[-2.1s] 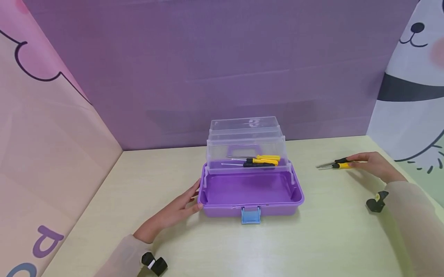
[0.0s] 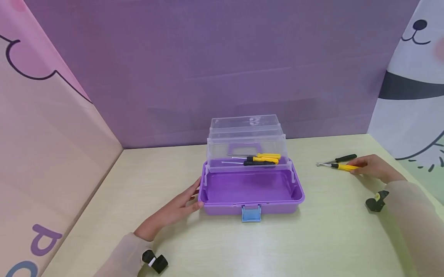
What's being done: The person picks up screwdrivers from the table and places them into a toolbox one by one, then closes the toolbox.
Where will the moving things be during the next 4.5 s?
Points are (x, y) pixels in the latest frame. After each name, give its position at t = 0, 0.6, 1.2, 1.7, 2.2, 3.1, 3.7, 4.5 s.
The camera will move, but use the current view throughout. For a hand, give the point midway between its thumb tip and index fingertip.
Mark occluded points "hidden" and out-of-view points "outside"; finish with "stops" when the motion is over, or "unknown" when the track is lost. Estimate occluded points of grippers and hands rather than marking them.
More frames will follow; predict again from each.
yellow-handled screwdriver: (338, 166) (336, 166) (335, 163) (332, 160) (322, 158) (312, 156) (304, 156) (289, 152)
right hand: (339, 168) (337, 169) (335, 164) (333, 162) (324, 160) (315, 159) (308, 159) (292, 153)

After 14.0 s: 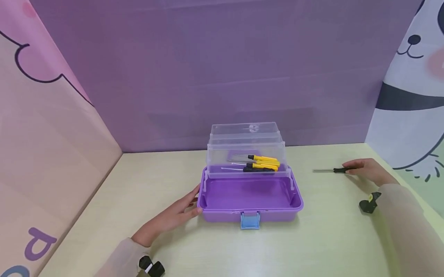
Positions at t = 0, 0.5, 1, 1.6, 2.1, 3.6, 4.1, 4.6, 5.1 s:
black-handled screwdriver: (336, 170) (333, 171) (334, 172) (336, 172) (339, 170) (311, 160) (301, 160) (296, 161) (281, 164)
right hand: (334, 168) (333, 171) (334, 172) (337, 173) (340, 173) (316, 161) (308, 161) (302, 161) (287, 162)

